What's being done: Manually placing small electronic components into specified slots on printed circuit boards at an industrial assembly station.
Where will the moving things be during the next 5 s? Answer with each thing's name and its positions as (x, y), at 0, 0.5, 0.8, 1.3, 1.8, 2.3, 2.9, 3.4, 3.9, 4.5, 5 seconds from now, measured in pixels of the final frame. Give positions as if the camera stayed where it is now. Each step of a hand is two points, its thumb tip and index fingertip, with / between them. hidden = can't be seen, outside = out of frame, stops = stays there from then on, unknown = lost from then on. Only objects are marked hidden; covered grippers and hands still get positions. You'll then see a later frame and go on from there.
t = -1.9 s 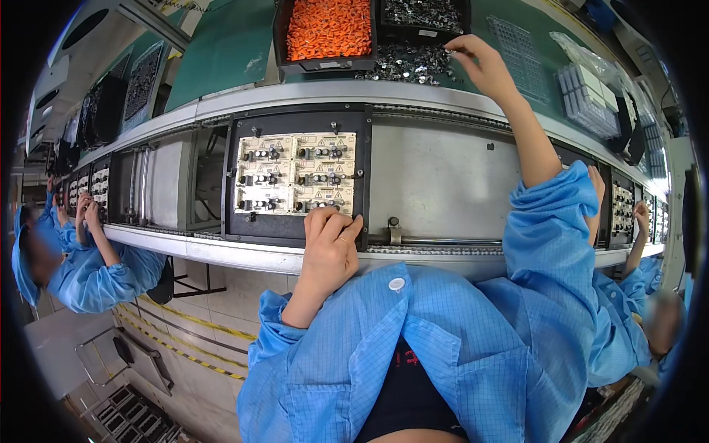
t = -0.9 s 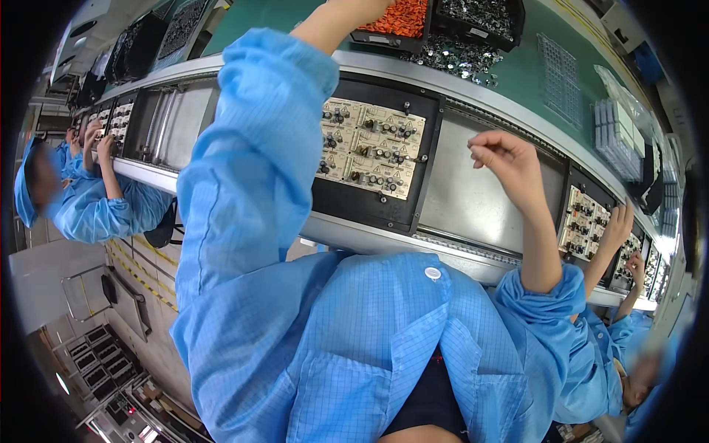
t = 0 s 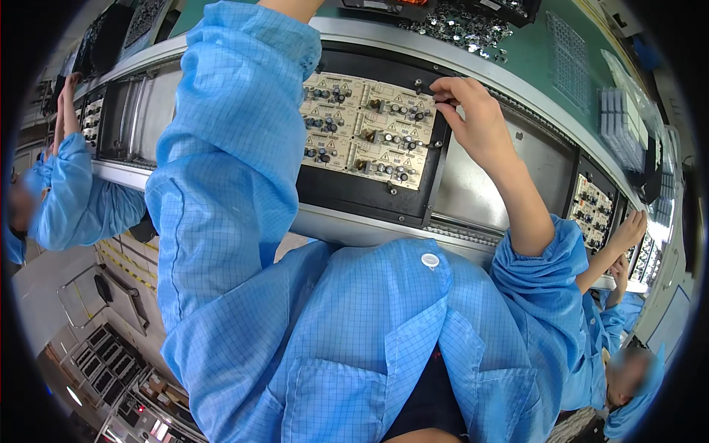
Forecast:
small orange component: hidden (382, 22) (382, 78) (380, 81) (378, 84) stops
small orange component: hidden hidden hidden hidden hidden hidden hidden (362, 75) (367, 114) stops
small dark metal component: hidden hidden (497, 55) (520, 71) (516, 110) (432, 120) (428, 121) hidden hidden hidden hidden
small dark metal component: hidden hidden hidden hidden hidden hidden hidden hidden (465, 36) (487, 106) (426, 160)
left hand: outside (373, 20)/(370, 17) (374, 78)/(377, 72) (365, 89)/(364, 84) (374, 84)/(372, 77) outside outside (355, 70)/(354, 64) (363, 121)/(362, 116) (368, 124)/(365, 119) outside
right hand: (442, 104)/(436, 85) (496, 66)/(495, 53) (499, 57)/(501, 46) (529, 71)/(524, 63) (519, 122)/(514, 112) (447, 131)/(439, 118) (439, 133)/(431, 110) (453, 111)/(446, 93) (475, 46)/(469, 33) (495, 114)/(488, 100) (439, 170)/(432, 155)

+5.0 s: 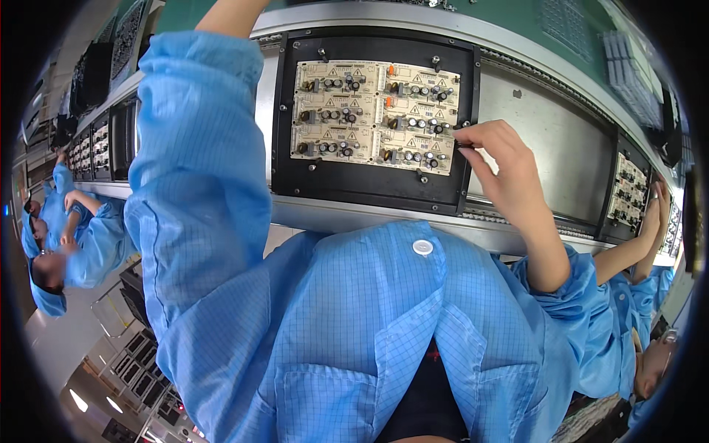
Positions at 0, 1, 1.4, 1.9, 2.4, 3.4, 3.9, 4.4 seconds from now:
small orange component: hidden hidden (376, 100) (389, 134) (392, 134) stops
left hand: outside outside (369, 107)/(366, 97) (384, 141)/(383, 133) (388, 143)/(383, 137) outside outside (310, 63)/(312, 58)
right hand: (471, 152)/(462, 138) (492, 37)/(492, 22) outside outside outside (400, 65)/(379, 46) (395, 58)/(377, 43) (425, 2)/outside

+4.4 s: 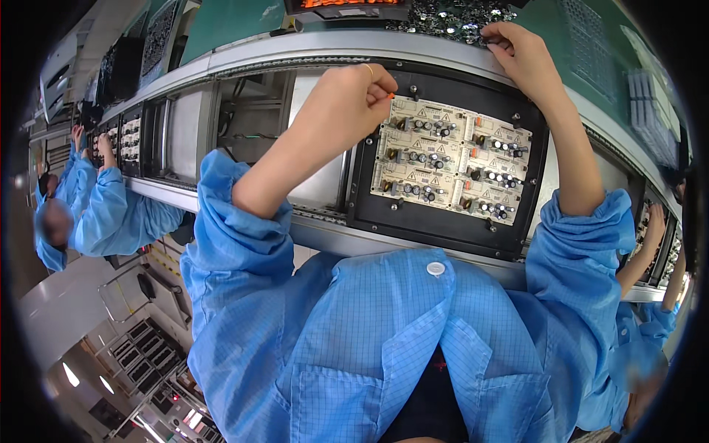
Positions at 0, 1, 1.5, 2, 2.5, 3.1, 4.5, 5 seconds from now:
small orange component: hidden hidden hidden hidden (378, 134) (391, 134) (401, 136) (401, 136)
small dark metal component: (485, 40) (500, 89) (454, 136) hidden hidden hidden hidden hidden
small dark metal component: hidden hidden hidden hidden (469, 20) (513, 46) (448, 175) hidden
left hand: (392, 98)/(391, 92) outside outside (358, 1)/(355, 1) (371, 138)/(371, 133) (386, 141)/(386, 134) outside (386, 159)/(383, 149)
right hand: (494, 44)/(486, 29) (508, 96)/(503, 83) (472, 150)/(459, 129) (473, 133)/(464, 113) (481, 23)/(477, 13) (519, 56)/(516, 47) (465, 184)/(453, 166) (532, 148)/(542, 125)

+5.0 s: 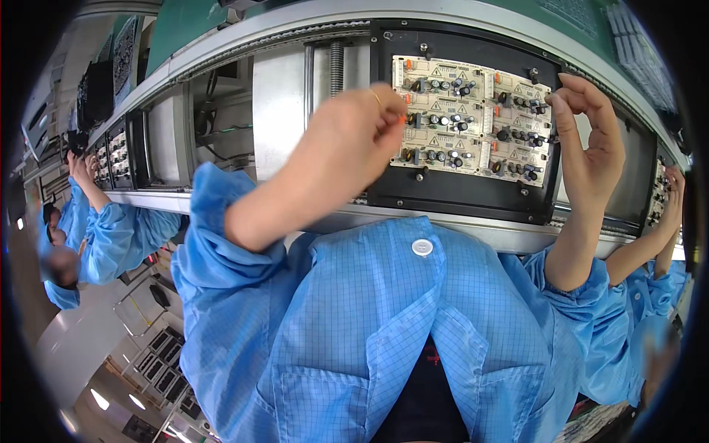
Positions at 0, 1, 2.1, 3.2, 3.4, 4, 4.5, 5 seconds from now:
black pallet with circuit boards: (119, 155) (119, 155) (119, 155) (214, 128) (234, 121) (411, 111) (438, 112) (464, 118)
small orange component: (402, 119) (414, 136) hidden hidden hidden hidden hidden hidden
small dark metal component: hidden hidden hidden hidden hidden (577, 29) (585, 28) (603, 41)
left hand: (399, 123)/(395, 113) (407, 140)/(410, 128) (210, 121)/(177, 138) (280, 178)/(260, 168) (296, 183)/(281, 174) (453, 207)/(453, 188) (489, 219)/(493, 191) (522, 207)/(517, 185)
right hand: (555, 101)/(563, 76) (548, 112)/(550, 89) (590, 163)/(592, 160) (588, 43)/(570, 14) (586, 38)/(571, 19) (583, 39)/(580, 26) (587, 34)/(585, 27) (610, 48)/(602, 36)

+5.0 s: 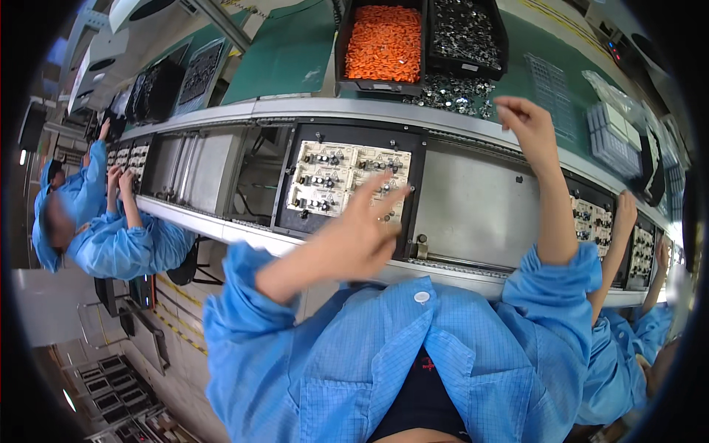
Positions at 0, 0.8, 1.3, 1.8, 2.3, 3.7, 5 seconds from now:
small orange component: hidden hidden (350, 75) (318, 106) (329, 119) (366, 146) (372, 150)
small dark metal component: (497, 106) (469, 185) (461, 174) (422, 156) hidden hidden hidden
left hand: (389, 246)/(390, 231) (370, 35)/(364, 30) (347, 68)/(352, 69) (315, 108)/(320, 101) (328, 122)/(330, 114) (355, 145)/(357, 140) (366, 156)/(365, 149)
right hand: (503, 109)/(499, 102) (471, 185)/(469, 181) (466, 175)/(463, 169) (429, 163)/(424, 148) (449, 147)/(446, 134) (453, 198)/(446, 192) (453, 188)/(444, 180)

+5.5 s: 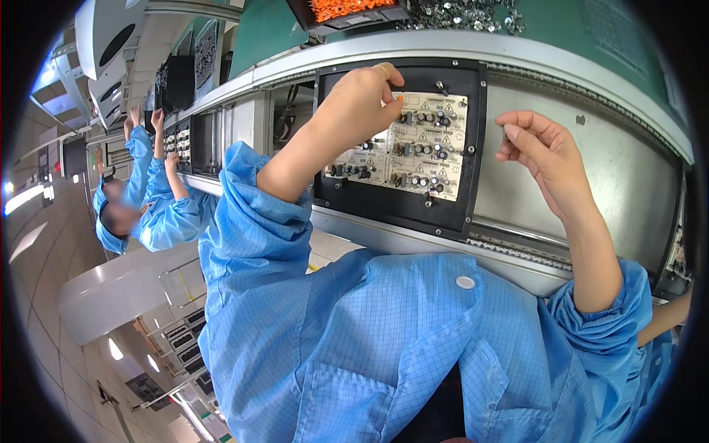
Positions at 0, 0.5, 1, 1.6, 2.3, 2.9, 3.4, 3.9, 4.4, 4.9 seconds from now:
small orange component: hidden hidden hidden (359, 71) (397, 132) stops
small orange component: hidden hidden hidden hidden hidden hidden hidden hidden (378, 136) (401, 166)
small dark metal component: (502, 124) (509, 120) (465, 132) hidden hidden hidden hidden hidden hidden hidden
small dark metal component: hidden hidden hidden hidden (527, 22) (505, 120) (463, 171) (460, 171) hidden hidden
left hand: (396, 96)/(395, 87) outside outside (356, 76)/(359, 71) (398, 138)/(395, 138) (380, 58)/(375, 52) outside outside (377, 145)/(381, 133) (395, 173)/(397, 166)
right hand: (509, 133)/(497, 125) (516, 126)/(508, 116) (479, 140)/(463, 120) (520, 56)/(509, 35) (534, 25)/(526, 13) (514, 128)/(503, 111) (476, 181)/(465, 165) (474, 181)/(461, 164) (485, 20)/(478, 6) (496, 18)/(490, 9)

